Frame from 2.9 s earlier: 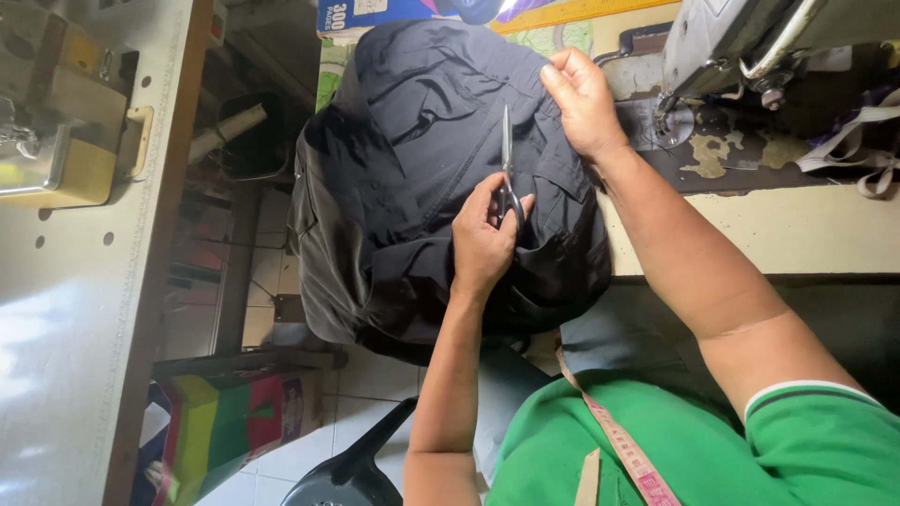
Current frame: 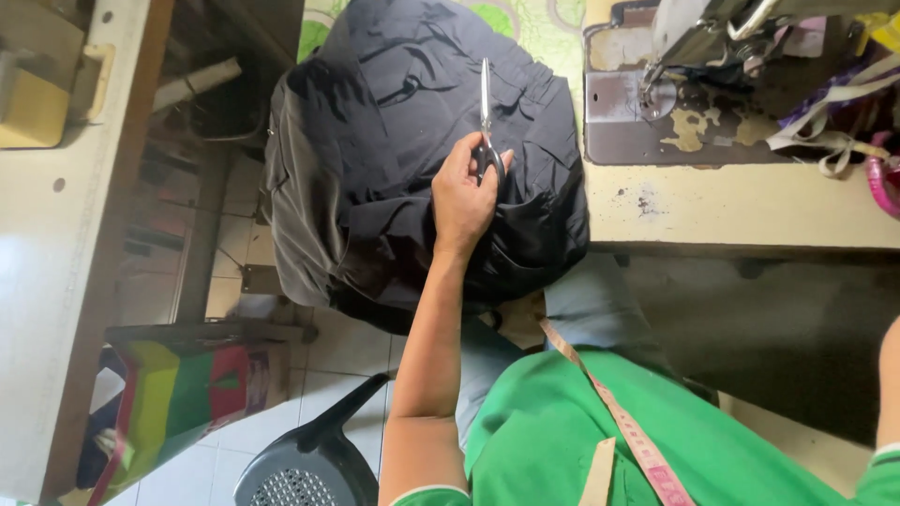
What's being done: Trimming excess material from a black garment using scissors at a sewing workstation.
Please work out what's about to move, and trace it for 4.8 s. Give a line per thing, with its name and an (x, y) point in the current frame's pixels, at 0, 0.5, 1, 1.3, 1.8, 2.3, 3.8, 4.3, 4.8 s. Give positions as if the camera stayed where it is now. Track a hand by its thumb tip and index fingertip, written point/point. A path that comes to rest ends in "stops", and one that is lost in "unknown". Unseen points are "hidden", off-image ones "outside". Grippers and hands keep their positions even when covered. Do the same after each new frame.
black garment: (425, 162) (425, 162) (415, 182) (396, 178) (416, 251) (490, 320) (514, 214) (516, 209) (506, 207)
black-handled metal scissors: (487, 129) (472, 129) (491, 148) (441, 144) (418, 151) (440, 219) (421, 112) (461, 161) (517, 180)
left hand: (510, 155)/(488, 135) (496, 159)/(481, 139) (505, 177)/(490, 148) (468, 154)/(441, 133) (441, 179)/(429, 130) (489, 250)/(457, 214) (448, 131)/(422, 110) (501, 183)/(442, 117) (542, 208)/(521, 145)

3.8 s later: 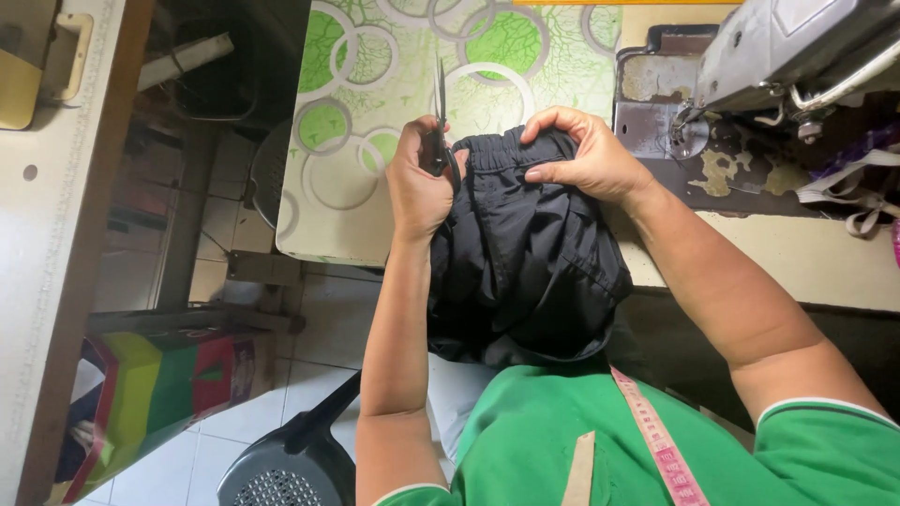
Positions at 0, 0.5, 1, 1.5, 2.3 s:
black-handled metal scissors: (442, 129) (480, 204) (534, 224) stops
left hand: (467, 152)/(442, 128) (519, 231)/(466, 158) (556, 256)/(544, 188) stops
right hand: (526, 177)/(530, 131) (535, 168)/(547, 122) (533, 169)/(548, 123) (528, 167)/(543, 125) (534, 164)/(549, 131)

